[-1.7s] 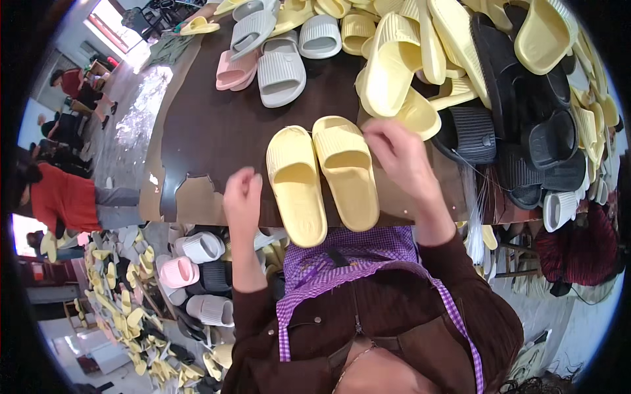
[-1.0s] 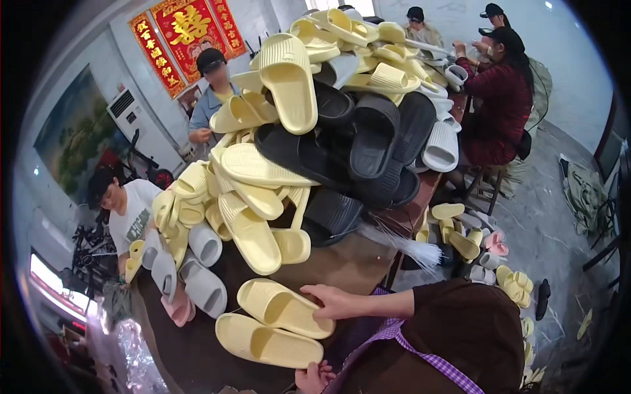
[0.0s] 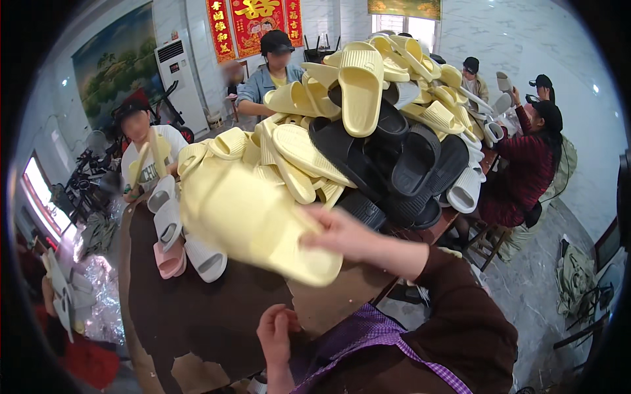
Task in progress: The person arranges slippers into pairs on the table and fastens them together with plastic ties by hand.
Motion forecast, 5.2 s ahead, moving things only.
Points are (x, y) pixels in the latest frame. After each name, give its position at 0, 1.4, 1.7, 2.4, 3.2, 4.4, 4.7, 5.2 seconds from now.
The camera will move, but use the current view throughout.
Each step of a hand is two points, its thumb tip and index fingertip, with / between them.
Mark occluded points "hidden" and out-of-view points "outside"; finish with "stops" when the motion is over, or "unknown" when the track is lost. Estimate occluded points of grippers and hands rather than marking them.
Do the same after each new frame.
left hand: (279, 313)/(283, 308) (240, 303)/(242, 299) unknown

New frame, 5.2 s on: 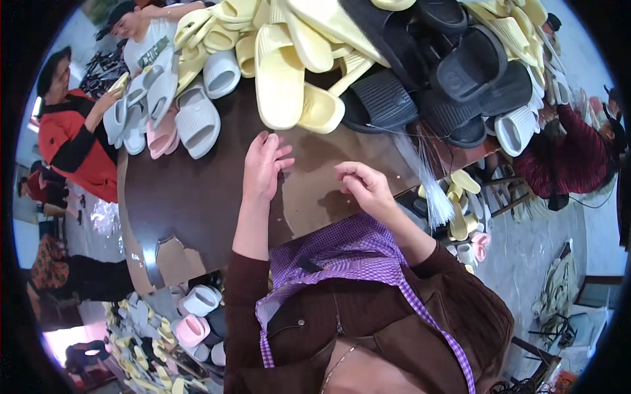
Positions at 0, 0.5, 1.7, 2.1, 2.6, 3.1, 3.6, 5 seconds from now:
yellow slipper: (279, 77) (286, 77) (296, 70) (291, 68) (276, 65) stops
yellow slipper: (315, 108) (315, 108) (315, 117) (338, 99) (311, 112) (320, 108) stops
light gray slipper: (162, 98) (162, 98) (162, 98) (162, 98) (162, 98) (162, 98) (162, 97) (170, 155)
light gray slipper: (166, 67) (166, 67) (166, 67) (166, 67) (166, 67) (166, 67) (166, 67) (174, 94)
left hand: (270, 138)/(272, 133) (291, 118)/(294, 118) (273, 118)/(264, 114) (297, 101)/(286, 92) (272, 125)/(264, 117) (189, 147)/(191, 146) (158, 123)/(164, 124) (167, 196)/(163, 182)
right hand: (347, 180)/(338, 172) (334, 177)/(325, 171) (326, 175)/(319, 170) (326, 176)/(318, 171) (327, 175)/(320, 170) (327, 178)/(320, 175) stops

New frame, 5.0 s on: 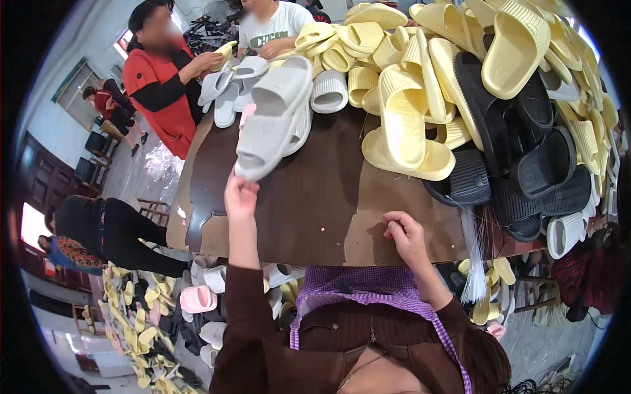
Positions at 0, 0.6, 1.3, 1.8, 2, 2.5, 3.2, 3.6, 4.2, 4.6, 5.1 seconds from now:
light gray slipper: (262, 144) (288, 218) (272, 214) (249, 234) (277, 226) (291, 217) stops
light gray slipper: (282, 91) (347, 173) (337, 179) (364, 184) (346, 193) (342, 206) stops
thin clear plastic tie: hidden hidden hidden hidden hidden hidden hidden (412, 235) (426, 262) (412, 260) (370, 259)
left hand: (241, 177)/(241, 164) (261, 243)/(254, 217) (241, 232)/(237, 218) (193, 221)/(194, 211) (225, 178)/(229, 170) (256, 201)/(252, 193) (345, 239)/(348, 228) (408, 260)/(416, 247) (410, 266)/(414, 260) (399, 261)/(402, 259) (292, 245)/(291, 247)
right hand: (391, 223)/(386, 218) (377, 189)/(374, 168) (373, 180)/(368, 177) (399, 143)/(393, 141) (339, 137)/(338, 134) (419, 232)/(421, 226) (444, 239)/(448, 232) (418, 263)/(422, 254) (445, 262)/(447, 252) (462, 251)/(462, 241) (465, 251)/(464, 239)

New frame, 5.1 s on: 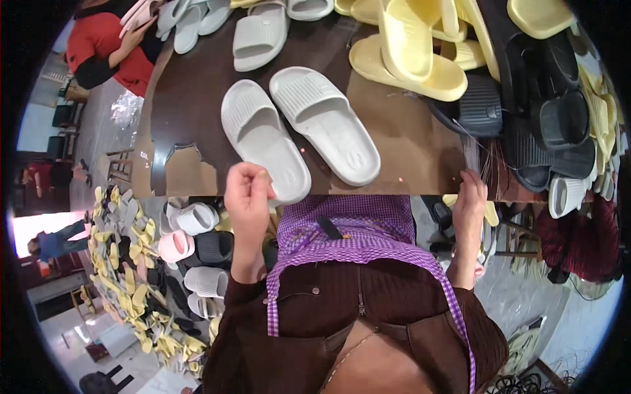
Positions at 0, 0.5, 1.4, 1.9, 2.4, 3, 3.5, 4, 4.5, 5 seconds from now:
thin clear plastic tie: (362, 187) (300, 185) (338, 198) (342, 199) (342, 201) (333, 185) (300, 125) (296, 104) (297, 89) hidden
left hand: (265, 173)/(264, 175) (287, 186)/(284, 188) (321, 212)/(321, 206) (323, 216)/(321, 209) (321, 216)/(319, 211) (317, 197)/(315, 195) (288, 138)/(285, 136) (281, 131)/(278, 132) (283, 133)/(280, 134) (280, 124)/(278, 118)
right hand: (465, 186)/(465, 173) (334, 180)/(321, 168) (361, 192)/(364, 187) (367, 192)/(373, 187) (368, 199)/(370, 195) (356, 175)/(359, 171) (318, 128)/(323, 126) (323, 91)/(324, 88) (316, 71)/(324, 65) (256, 60)/(256, 63)

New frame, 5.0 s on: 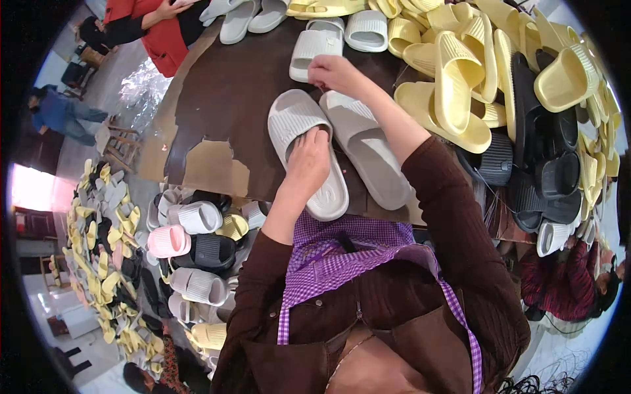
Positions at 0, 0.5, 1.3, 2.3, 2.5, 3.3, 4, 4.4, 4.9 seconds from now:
light gray slipper: (307, 153) (313, 164) (316, 167) (318, 172) (328, 165) (329, 171) (327, 172) (324, 168) (321, 164)
light gray slipper: (365, 149) (365, 149) (365, 149) (376, 174) (377, 166) (377, 172) stops
left hand: (324, 145)/(323, 139) (326, 155)/(327, 144) (331, 142)/(330, 130) (347, 103)/(348, 107) (351, 96)/(354, 98) (359, 99)/(359, 101) (357, 101)/(358, 102) unknown
right hand: (313, 76)/(311, 78) (284, 112)/(284, 113) (356, 84)/(355, 88) (368, 96)/(364, 98) (366, 98)/(363, 99) (364, 102)/(359, 100) (364, 103)/(360, 101) (362, 106)/(359, 103) (367, 109)/(364, 106)

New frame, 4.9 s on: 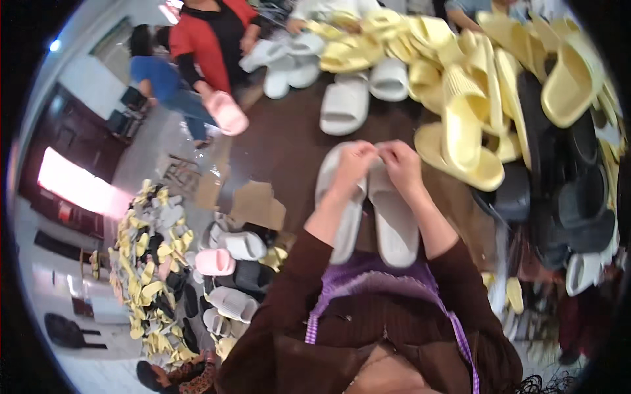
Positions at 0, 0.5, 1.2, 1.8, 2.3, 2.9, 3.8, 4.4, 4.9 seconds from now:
light gray slipper: (343, 202) (346, 201) (345, 202) (338, 189) (349, 154) (355, 147) hidden (604, 298) (602, 281)
light gray slipper: (394, 212) (395, 206) (393, 201) (402, 198) (370, 178) (393, 161) hidden hidden (591, 310)
left hand: (375, 151)/(377, 154) (351, 149)/(350, 140) (332, 248)/(333, 255) (347, 248)/(345, 241) (379, 235)/(376, 221) (386, 224)/(387, 213) (366, 218)/(370, 217) (365, 211)/(367, 212) (361, 210)/(362, 208)
right hand: (384, 151)/(382, 149) (404, 148)/(401, 141) (412, 238)/(421, 216) (429, 229)/(432, 212) (397, 221)/(409, 198) (414, 214)/(417, 182) unknown

